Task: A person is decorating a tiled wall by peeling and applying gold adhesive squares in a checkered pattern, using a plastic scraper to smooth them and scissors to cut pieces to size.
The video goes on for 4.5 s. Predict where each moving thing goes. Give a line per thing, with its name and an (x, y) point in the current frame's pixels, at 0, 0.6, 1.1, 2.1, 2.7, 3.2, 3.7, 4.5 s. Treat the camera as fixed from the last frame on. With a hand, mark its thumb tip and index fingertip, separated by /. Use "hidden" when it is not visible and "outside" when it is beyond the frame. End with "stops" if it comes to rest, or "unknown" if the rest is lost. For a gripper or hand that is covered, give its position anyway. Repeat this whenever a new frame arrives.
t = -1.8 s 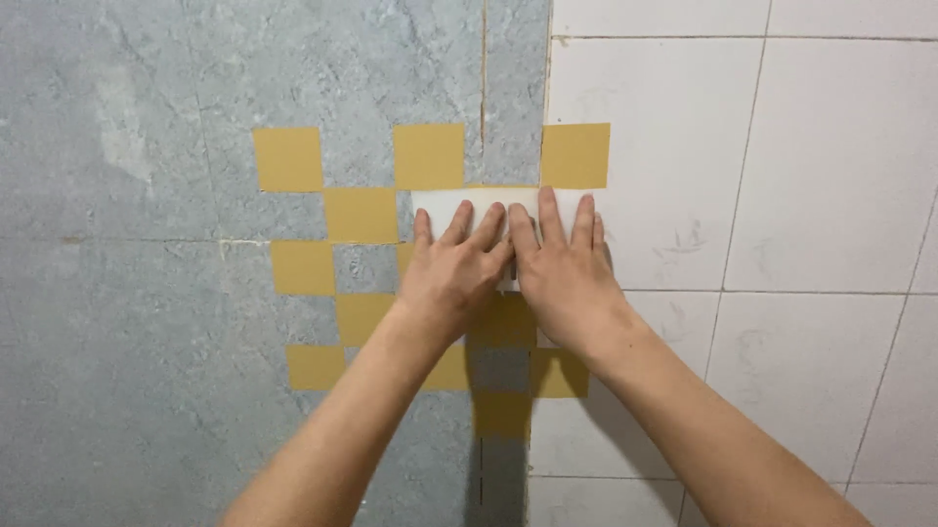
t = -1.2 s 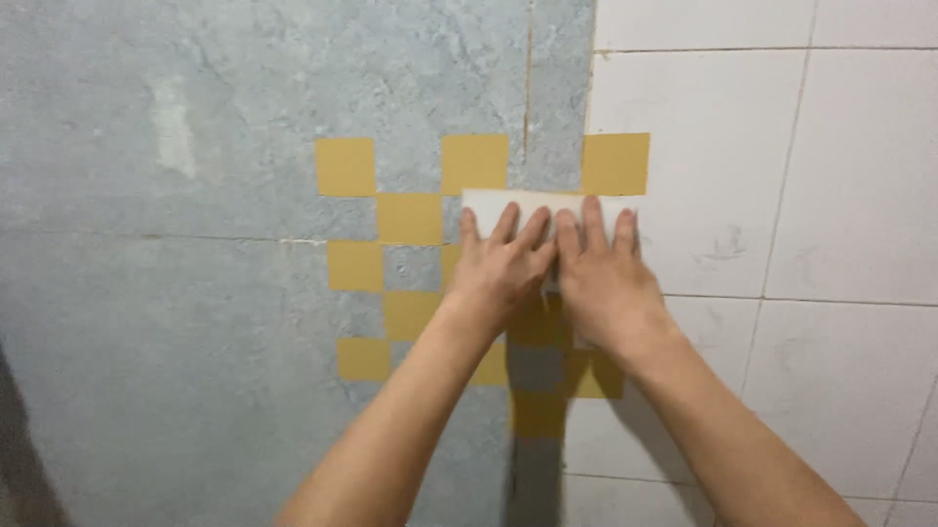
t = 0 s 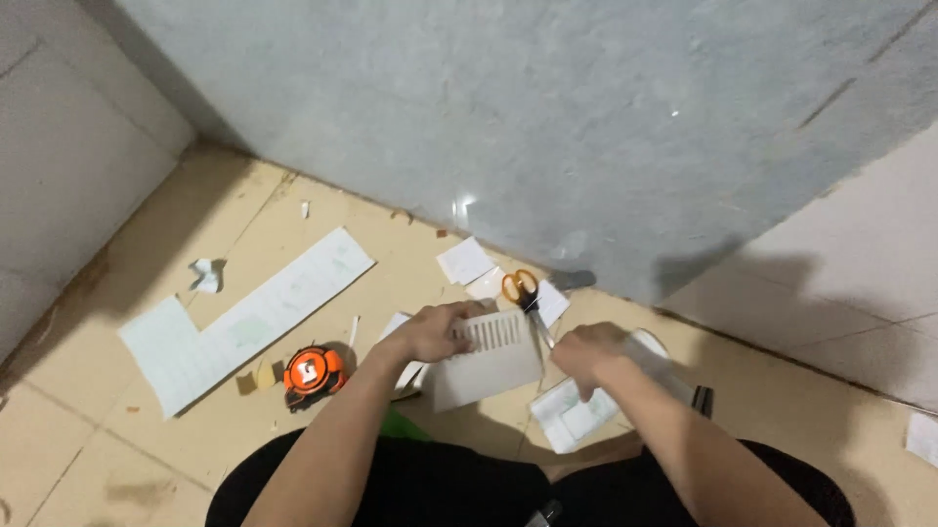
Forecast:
white plastic scraper: (485, 359) (556, 412) stops
gold adhesive sheet with grid backing: (598, 395) (582, 307) (583, 295) (565, 366) (582, 381) (559, 342) (573, 347) (579, 261)
white backing paper square: (399, 340) (427, 343) (491, 288) (539, 309) (585, 309) hidden hidden hidden
white backing paper square: (410, 376) (406, 388) (428, 272) (479, 272) (452, 388) (479, 405) stops
left hand: (471, 350)/(472, 325) (417, 378)/(409, 349) (466, 293)/(465, 280) (492, 304)/(491, 301) (520, 384)/(511, 337) (513, 293)/(491, 279) (523, 327)/(516, 250) (541, 353)/(538, 267)
right hand: (591, 397)/(574, 372) (573, 320)/(583, 331) (552, 313)/(561, 325) (555, 299)/(551, 287) (591, 298)/(593, 268) (555, 319)/(554, 271) (580, 331)/(591, 266) (580, 322)/(590, 259)

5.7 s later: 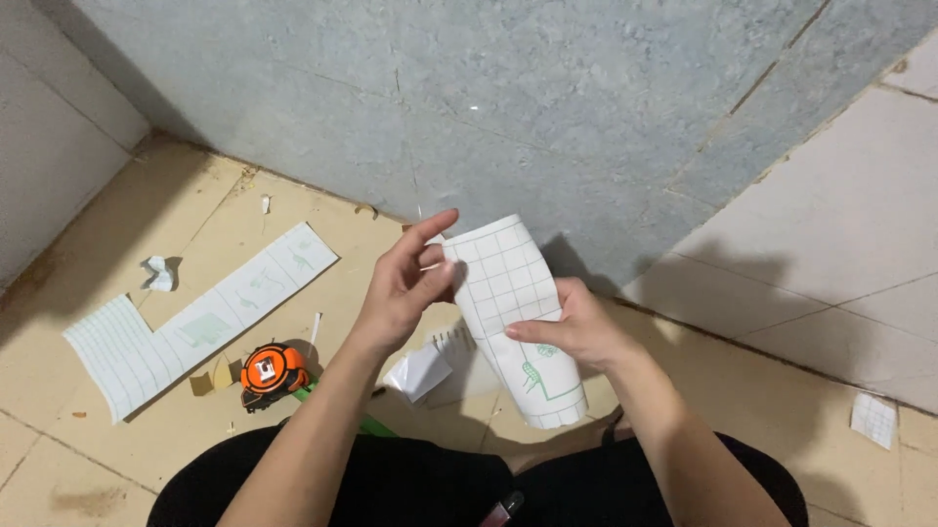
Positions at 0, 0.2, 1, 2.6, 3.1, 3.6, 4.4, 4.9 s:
gold adhesive sheet with grid backing: (519, 319) (522, 312) (520, 270) (543, 273) (548, 245) (497, 255) (578, 11) (514, 236)
orange-handled scissors: hidden hidden hidden hidden hidden (426, 245) outside (395, 93)
left hand: (444, 262)/(447, 215) (460, 290)/(471, 235) (481, 281)/(499, 300) unknown
right hand: (505, 337)/(508, 310) (510, 325)/(512, 299) (575, 265)/(533, 231) (570, 296)/(565, 272) (566, 275)/(567, 256) (532, 279)/(527, 261) outside (548, 199)/(580, 120)

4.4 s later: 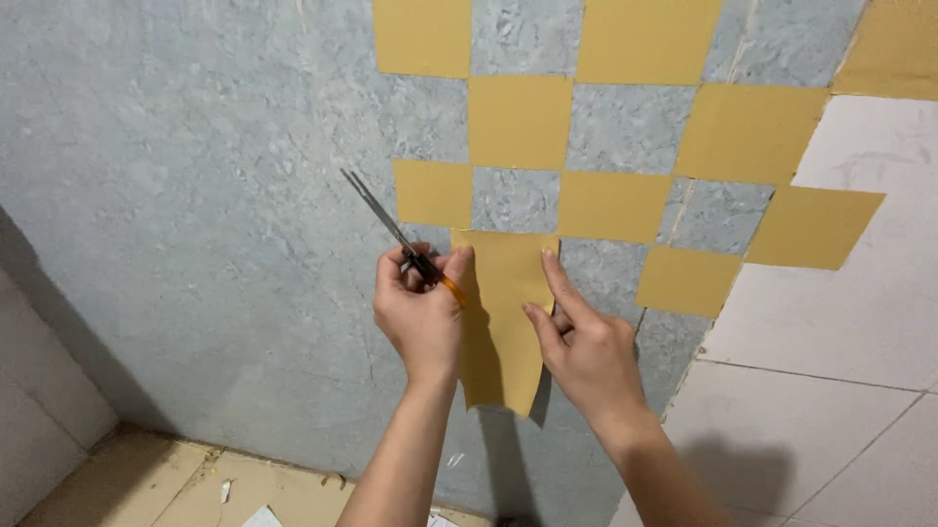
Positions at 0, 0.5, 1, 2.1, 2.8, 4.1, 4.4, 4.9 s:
gold adhesive sheet with grid backing: (506, 319) (489, 486) (468, 521) (502, 459) (540, 439) (528, 444) (518, 450) (511, 461)
orange-handled scissors: (410, 252) (386, 393) outside (409, 518) outside outside stops
left hand: (469, 246)/(429, 247) (444, 423)/(419, 392) outside outside/(439, 510) outside outside outside outside
right hand: (537, 307)/(549, 251) (513, 443)/(526, 372) (506, 500)/(467, 472) outside/(503, 462) (535, 507)/(544, 447) (520, 516)/(525, 458) (511, 524)/(517, 467) outside/(522, 466)

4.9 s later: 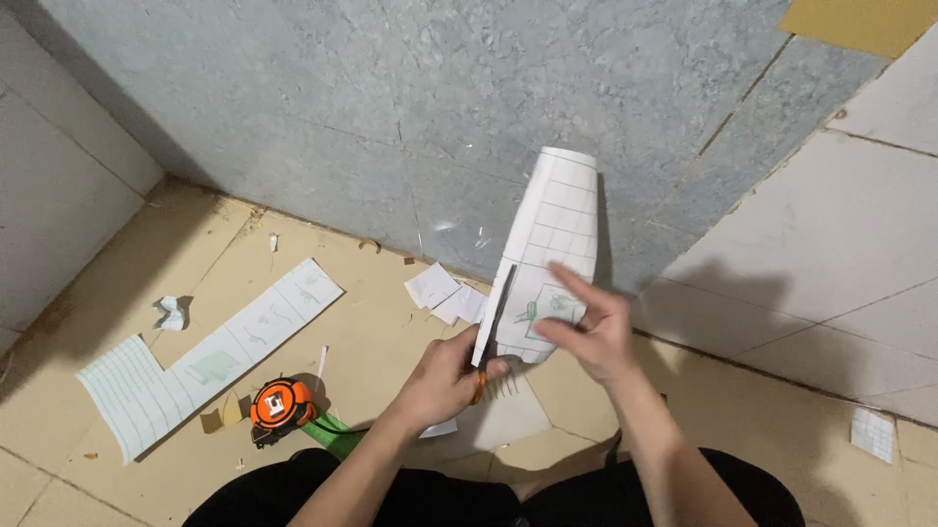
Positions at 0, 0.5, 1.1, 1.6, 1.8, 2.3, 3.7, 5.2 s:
gold adhesive sheet with grid backing: (545, 258) (551, 277) (539, 316) (541, 311) (543, 308) (547, 305) (521, 335) (536, 334)
orange-handled scissors: (485, 344) (491, 348) (493, 359) (496, 361) (495, 360) (493, 354) (491, 340) (468, 326)
left hand: (509, 368)/(482, 371) (506, 375)/(485, 377) (507, 384)/(486, 392) (511, 389)/(491, 363) (513, 388)/(493, 353) (511, 387)/(487, 340) (511, 375)/(487, 326) (509, 353)/(495, 316)
right hand: (534, 329)/(557, 263) (542, 294)/(557, 250) (538, 317)/(547, 279) (561, 295)/(574, 271) (561, 297)/(573, 275) (566, 295)/(579, 277) (525, 320)/(534, 303) (532, 327)/(538, 293)

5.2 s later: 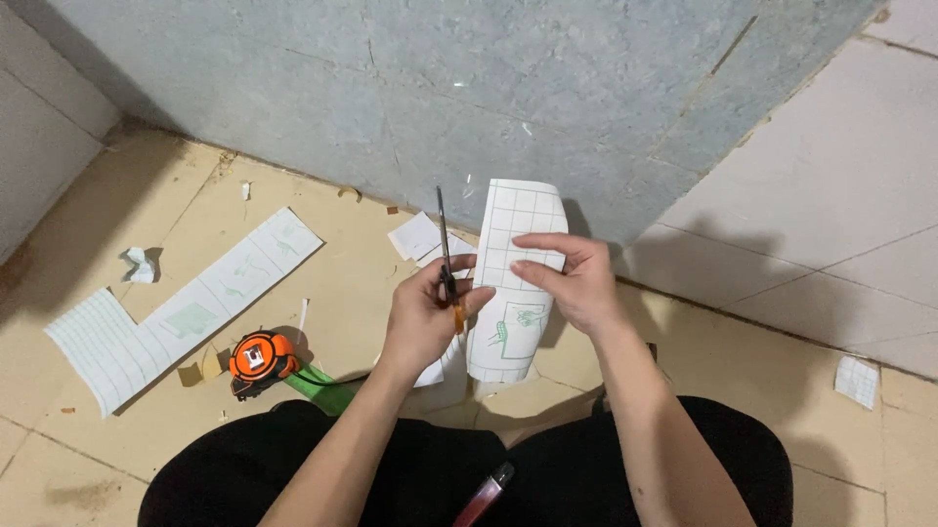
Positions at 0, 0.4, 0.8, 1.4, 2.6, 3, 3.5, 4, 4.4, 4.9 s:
gold adhesive sheet with grid backing: (514, 281) (512, 270) (490, 242) (500, 301) (611, 193) (608, 193) (600, 198) (584, 206) (574, 209) (572, 211)
orange-handled scissors: (447, 272) (456, 296) (398, 250) (453, 284) (469, 315) (470, 308) stops
left hand: (487, 298)/(474, 263) (459, 293)/(474, 286) (438, 260)/(432, 244) (452, 290)/(470, 265) (484, 353)/(477, 329) (486, 359)/(474, 338) (485, 352)/(476, 330) (487, 349)/(475, 322) (484, 344)/(475, 310) (488, 338)/(480, 308)
right hand: (511, 274)/(517, 241) (589, 228)/(546, 204) (501, 306)/(490, 261) (517, 264)/(489, 254) (550, 262)/(579, 196) (549, 264)/(581, 191) (545, 266)/(576, 191) (532, 276)/(557, 201) (524, 282)/(545, 209) (521, 287)/(543, 216)

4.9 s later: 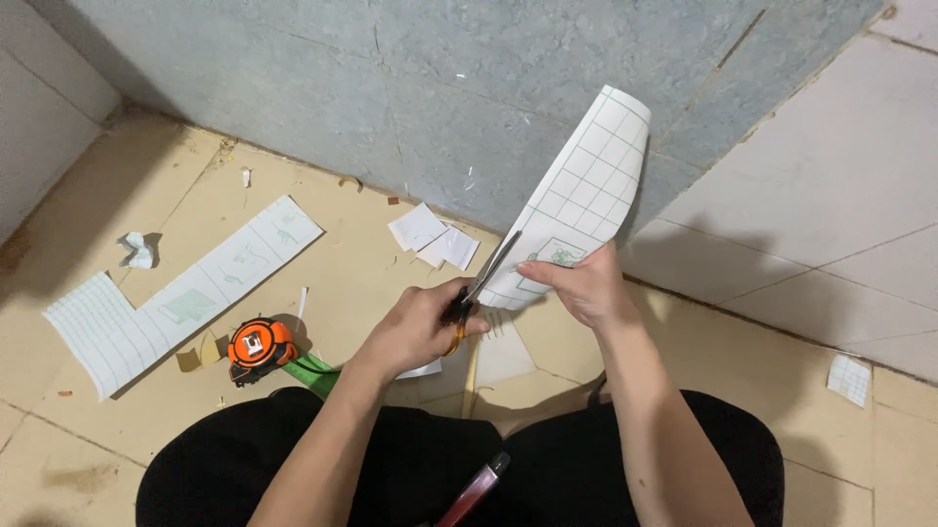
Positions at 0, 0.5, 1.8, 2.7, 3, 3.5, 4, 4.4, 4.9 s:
gold adhesive sheet with grid backing: (577, 202) (571, 206) (571, 231) (558, 238) (554, 240) (551, 251) (541, 254) (533, 259) (525, 261)
left hand: (489, 329)/(481, 297) (496, 331)/(485, 288) (494, 328)/(483, 274) (491, 326)/(485, 273) (487, 324)/(483, 274) (494, 327)/(487, 275) (498, 327)/(489, 270) (498, 324)/(490, 273) (498, 319)/(482, 268)
right hand: (523, 278)/(548, 206) (535, 257)/(554, 207) (564, 248)/(581, 207) (546, 256)/(565, 214) (542, 260)/(559, 218) (548, 256)/(568, 215) (536, 258)/(550, 224) (526, 266)/(535, 231) (512, 271)/(520, 239)

